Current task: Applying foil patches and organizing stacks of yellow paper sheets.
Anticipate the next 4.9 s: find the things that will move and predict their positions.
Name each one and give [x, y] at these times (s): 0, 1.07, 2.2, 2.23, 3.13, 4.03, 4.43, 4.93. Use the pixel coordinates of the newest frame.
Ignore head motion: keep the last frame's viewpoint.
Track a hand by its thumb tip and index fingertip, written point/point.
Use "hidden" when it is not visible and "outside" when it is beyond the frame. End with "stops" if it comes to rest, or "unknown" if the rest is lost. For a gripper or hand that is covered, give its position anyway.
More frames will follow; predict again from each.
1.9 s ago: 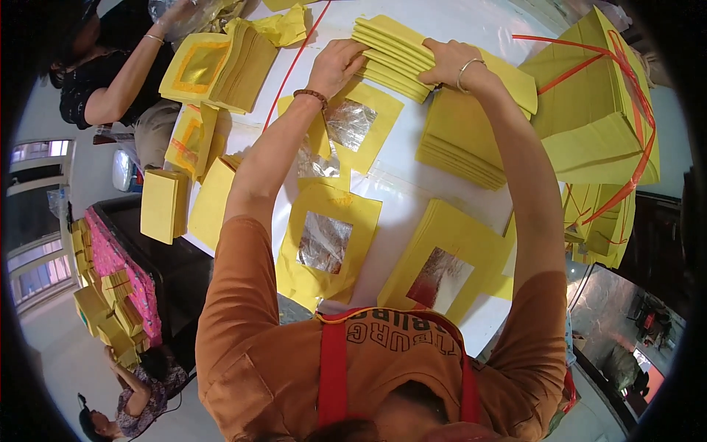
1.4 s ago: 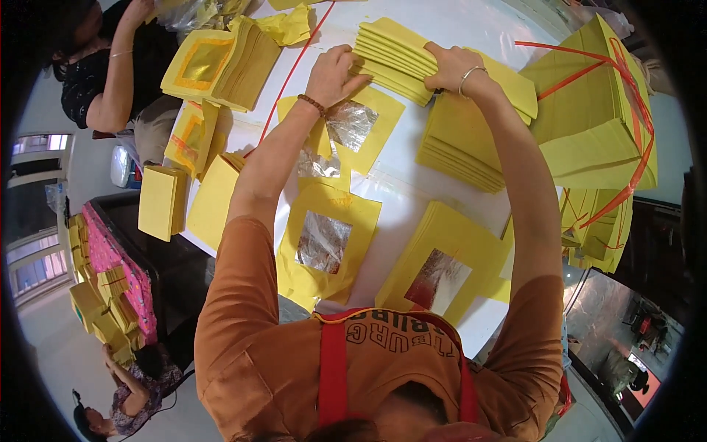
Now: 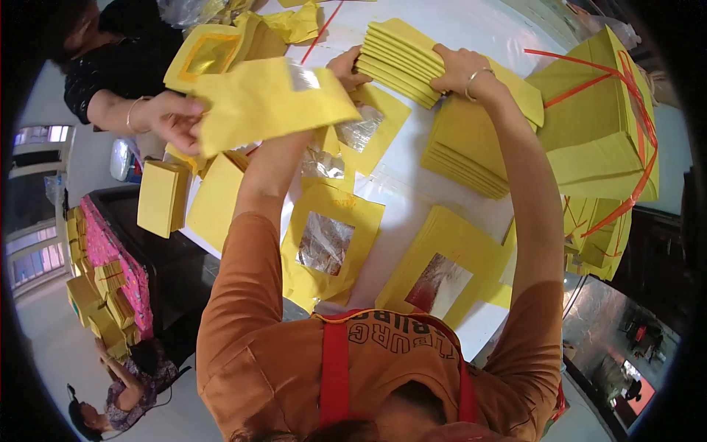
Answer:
yellow sheet with large foil patch: [365, 126] [365, 126] [364, 128] [364, 127] [328, 88] [496, 171] [475, 185] [488, 173]
crumpled yellow sheet with small foil patch: [276, 102] [382, 149] [396, 160] [396, 159] [387, 155] [388, 168] [387, 167] [363, 175]
left hand: [369, 80]/[367, 56] [350, 131]/[358, 105] [346, 127]/[329, 101] [348, 128]/[331, 101] [313, 69]/[272, 37] [361, 155]/[344, 125] [372, 153]/[355, 134] [345, 163]/[346, 141]
right hand: [443, 84]/[436, 52] [388, 212]/[380, 185] [379, 222]/[389, 198] [378, 220]/[389, 196] [373, 232]/[370, 201] [513, 189]/[513, 173] [509, 197]/[510, 174] [511, 192]/[507, 179]

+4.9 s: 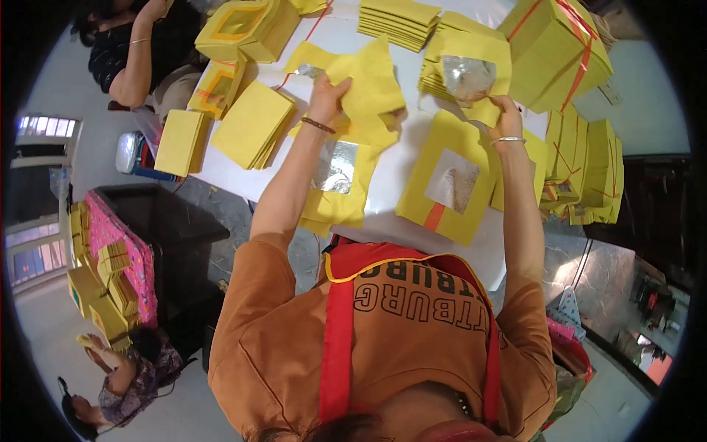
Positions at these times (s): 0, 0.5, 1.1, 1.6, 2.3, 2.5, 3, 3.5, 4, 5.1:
yellow sheet with large foil patch: [470, 75] [402, 96] [391, 103] [400, 109] stops
crumpled yellow sheet with small foil patch: [372, 92] [354, 146] [347, 144] [376, 157] [356, 156] [359, 160] [352, 135] [357, 151] [355, 145] [344, 148]
yellow sheet with foil strip: [312, 64] [312, 64] [312, 64] [312, 64] [312, 64] [312, 64] [325, 41] [349, 82] [396, 125] [374, 149]
folded yellow sheet with foil: hidden [324, 90] [324, 90] [339, 83] [358, 46] [388, 62] [387, 73] stops
left hand: [357, 83]/[356, 70] [341, 137]/[337, 125] [336, 142]/[320, 130] [339, 101]/[320, 83] [348, 64]/[349, 52] [382, 81]/[385, 69] [325, 40]/[323, 39] [343, 60]/[346, 44] [350, 149]/[331, 122] [354, 200]/[357, 181]
right hand: [494, 95]/[488, 88] [426, 104]/[433, 83] [414, 103]/[425, 64] [385, 179]/[396, 136] [355, 199]/[352, 178] [361, 204]/[351, 180] [369, 181]/[361, 148] [391, 127]/[394, 113] [412, 129]/[414, 109] [394, 160]/[405, 122]

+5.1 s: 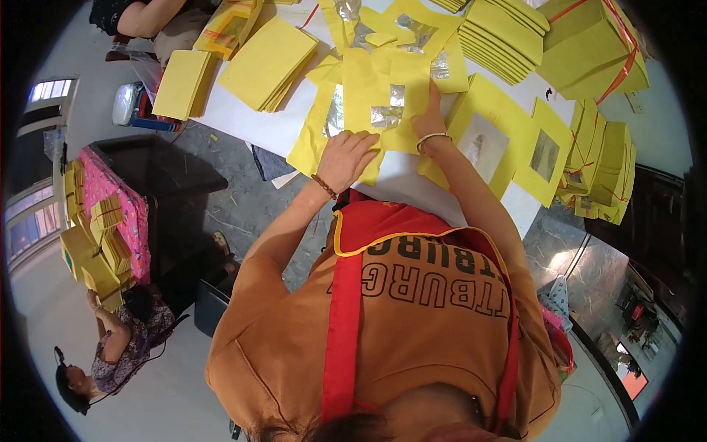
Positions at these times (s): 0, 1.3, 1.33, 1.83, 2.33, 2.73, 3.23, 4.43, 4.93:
yellow sheet with foil strip: [407, 99] [401, 106] [403, 105] [408, 102] [409, 103] [408, 101] [406, 102] [425, 111] [448, 110]
left hand: [371, 154]/[377, 134] [372, 149]/[392, 135] [372, 149]/[394, 136] [375, 149]/[400, 134] [376, 150]/[400, 135] [376, 152]/[399, 138] [368, 126]/[377, 103] [363, 144]/[351, 96] [363, 140]/[351, 86]
right hand: [415, 118]/[432, 80] [405, 123]/[415, 94] [405, 123]/[415, 94] [409, 120]/[422, 93] [412, 121]/[420, 95] [394, 119]/[418, 97] [397, 121]/[393, 99] [441, 94]/[440, 71] [478, 101]/[493, 74]

